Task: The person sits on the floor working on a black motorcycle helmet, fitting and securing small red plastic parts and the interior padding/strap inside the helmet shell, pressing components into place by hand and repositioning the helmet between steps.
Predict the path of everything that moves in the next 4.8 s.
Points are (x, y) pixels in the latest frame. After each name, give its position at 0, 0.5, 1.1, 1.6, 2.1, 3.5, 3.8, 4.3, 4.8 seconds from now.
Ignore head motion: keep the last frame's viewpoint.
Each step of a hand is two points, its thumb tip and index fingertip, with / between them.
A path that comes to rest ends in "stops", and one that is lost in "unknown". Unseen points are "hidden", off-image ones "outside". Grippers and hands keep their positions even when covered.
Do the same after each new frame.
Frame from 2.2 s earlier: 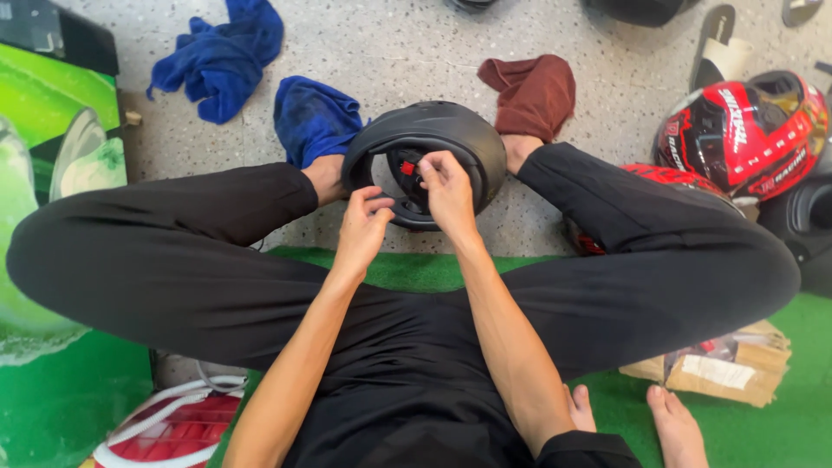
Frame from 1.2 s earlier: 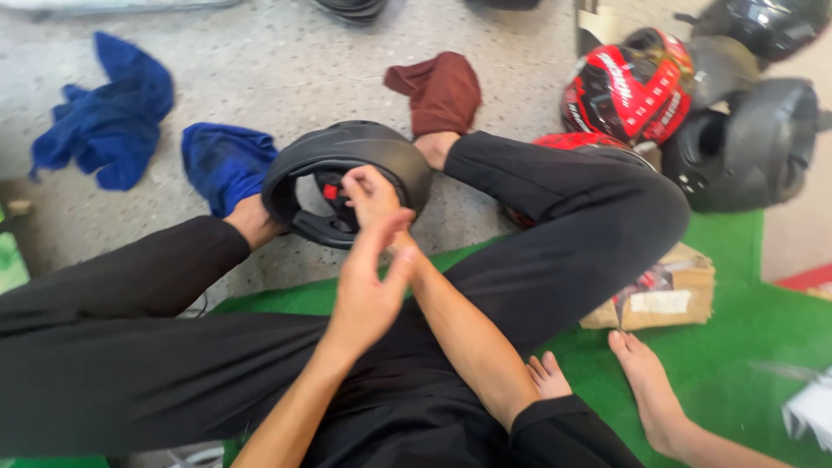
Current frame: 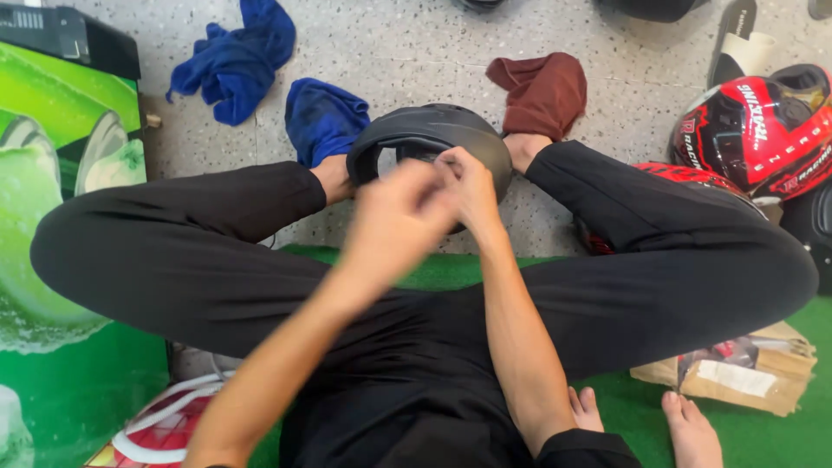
black motorcycle helmet: (429, 162) (403, 168) (403, 162) (403, 162) (403, 162) (392, 171) (413, 174) (436, 159) (413, 159)
red chin strap buckle: (413, 172) (426, 168) (429, 153) (425, 156) hidden (380, 204) (398, 199) (411, 180) (400, 182)
small metal thread snips: (570, 292) (391, 173) (410, 141) (419, 141) (412, 135) hidden (270, 162) stops
left hand: (453, 198)/(447, 185) (384, 158)/(384, 163) (412, 152)/(412, 132) (416, 158)/(422, 136) (412, 145)/(412, 129) (268, 141)/(231, 137) (346, 164)/(354, 168) (404, 188)/(402, 172) (394, 181)/(395, 176)
right hand: (440, 164)/(439, 164) (443, 146)/(447, 145) (450, 127)/(454, 127) (444, 128)/(448, 130) (475, 109)/(476, 113) (387, 180)/(381, 195) (402, 174)/(399, 192) (419, 166)/(412, 186) (406, 187)/(398, 177)

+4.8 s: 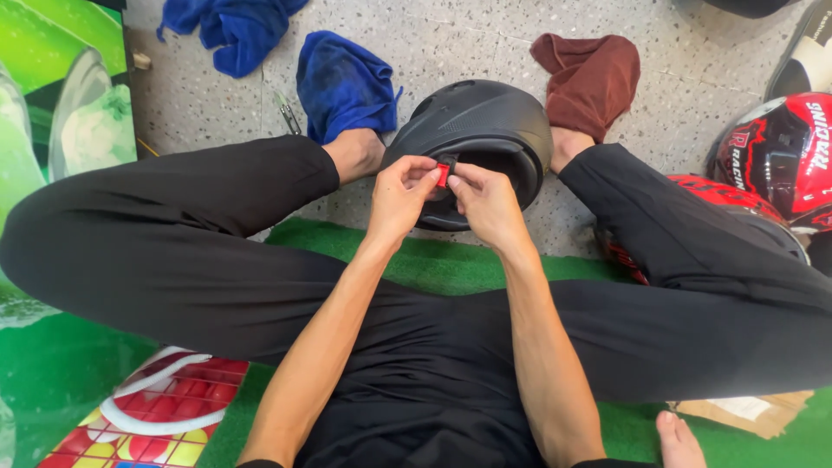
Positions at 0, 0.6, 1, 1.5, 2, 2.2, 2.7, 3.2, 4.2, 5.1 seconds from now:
black motorcycle helmet: (465, 153) (442, 162) (445, 161) (448, 162) (453, 161) (454, 159) (460, 158) (460, 159) (449, 172) (448, 172)
red chin strap buckle: (442, 174) (417, 171) (413, 164) (408, 160) (414, 165) (410, 165) (416, 158) (413, 155) (410, 155) (407, 150)
sewing needle with thread: hidden hidden hidden hidden (735, 221) (627, 194) (436, 147) (428, 147) (420, 152) (419, 148)
left hand: (437, 173)/(437, 165) (409, 163)/(424, 167) (402, 155)/(411, 148) (402, 146)/(412, 155) (408, 160)/(414, 148) (410, 158)/(414, 144) (415, 155)/(416, 144) (417, 157)/(416, 146) (411, 143)/(406, 142) (400, 140)/(402, 139)
right hand: (449, 181)/(441, 167) (506, 199)/(506, 201) (586, 214)/(576, 223) (746, 254)/(729, 255) (779, 205)/(763, 193) (661, 165)/(655, 160) (445, 144)/(451, 142) (440, 144)/(446, 143) (424, 143)/(433, 137) (422, 133)/(430, 133)

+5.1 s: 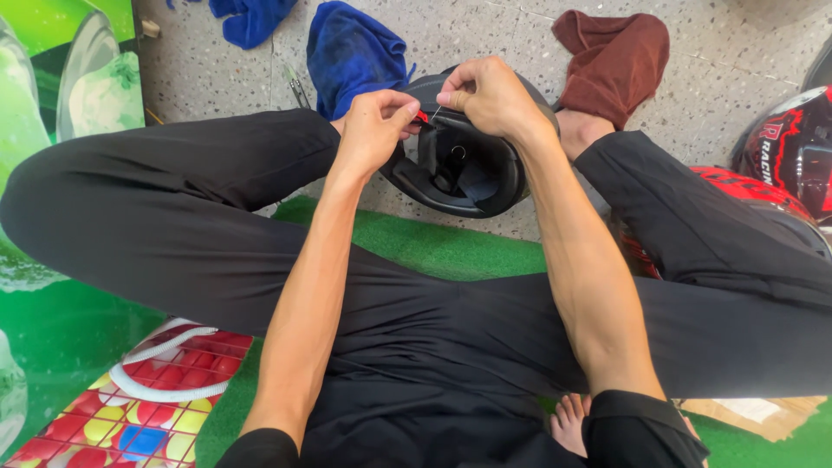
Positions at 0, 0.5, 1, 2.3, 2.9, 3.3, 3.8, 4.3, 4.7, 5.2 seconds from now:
black motorcycle helmet: (465, 142) (466, 140) (467, 136) (458, 132) (452, 138) (449, 137) (451, 137) (448, 138) (449, 138) (460, 143)
left hand: (416, 105)/(418, 104) (419, 109)/(421, 104) (423, 108)/(422, 101) (429, 89)/(414, 100) (430, 94)/(409, 108) (424, 88)/(410, 103) (424, 89)/(411, 101) (422, 97)/(410, 100) (425, 132)/(403, 111) (425, 116)/(411, 112)
right hand: (440, 99)/(448, 99) (440, 102)/(447, 98) (439, 102)/(447, 98) (437, 153)/(441, 144) (427, 158)/(438, 148) (427, 169)/(427, 161) (452, 151)/(447, 140) (496, 136)/(496, 122) (532, 110)/(530, 91) (452, 134)/(446, 122)

